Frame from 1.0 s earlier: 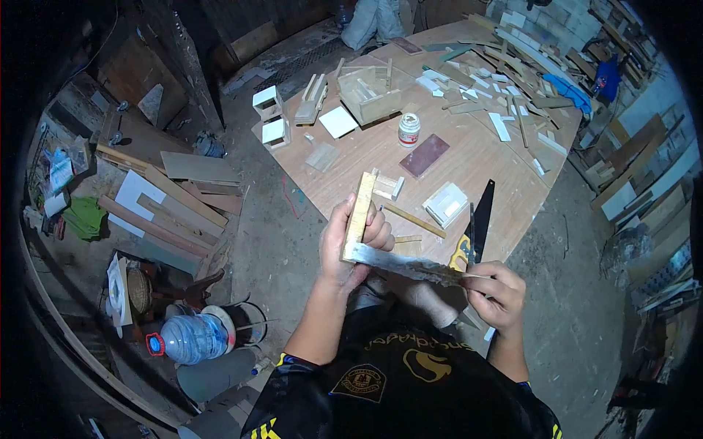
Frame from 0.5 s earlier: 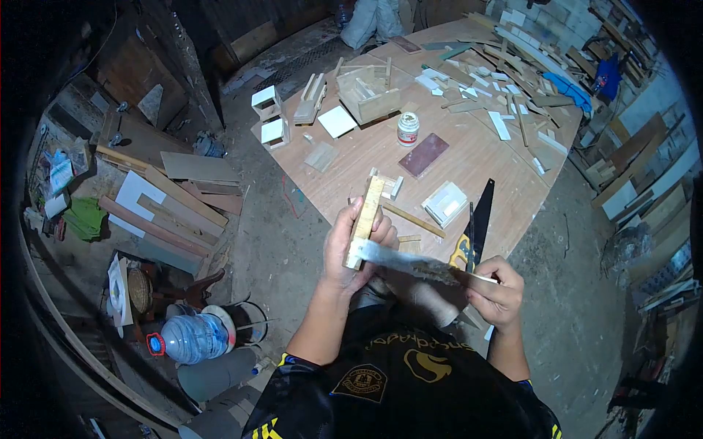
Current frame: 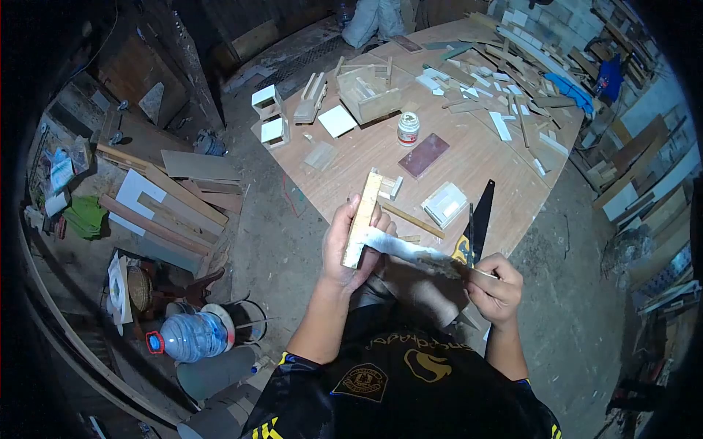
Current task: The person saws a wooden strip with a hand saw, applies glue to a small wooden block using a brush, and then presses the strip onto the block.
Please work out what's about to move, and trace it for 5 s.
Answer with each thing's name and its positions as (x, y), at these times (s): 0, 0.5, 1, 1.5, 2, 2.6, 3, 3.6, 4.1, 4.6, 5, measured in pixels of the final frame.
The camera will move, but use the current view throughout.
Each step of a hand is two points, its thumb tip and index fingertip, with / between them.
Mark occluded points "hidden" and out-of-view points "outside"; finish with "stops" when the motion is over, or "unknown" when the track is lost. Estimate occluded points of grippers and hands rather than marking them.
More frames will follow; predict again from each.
long flat glue spreader: (426, 257) (418, 274) (429, 253) (413, 273) (407, 264) (416, 230) (418, 229) (413, 240) (425, 228) (415, 230) (423, 230)
right hand: (463, 288)/(466, 280) (467, 290)/(467, 283) (465, 282)/(467, 274) (460, 286)/(460, 275) (464, 264)/(451, 265) (464, 248)/(451, 249) (467, 247)/(454, 248) (466, 244)/(453, 244) (476, 250)/(467, 240) (463, 268)/(461, 251) (468, 265)/(466, 248)

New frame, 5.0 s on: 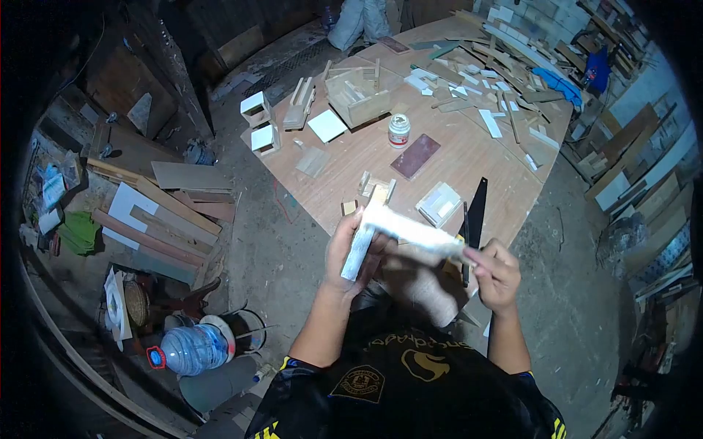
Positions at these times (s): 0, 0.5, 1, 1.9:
long flat glue spreader: (422, 235) (419, 245) (423, 254) (433, 228)
right hand: (468, 267)/(465, 250) (469, 278)/(465, 260) (472, 272)/(471, 255) (475, 258)/(477, 241)

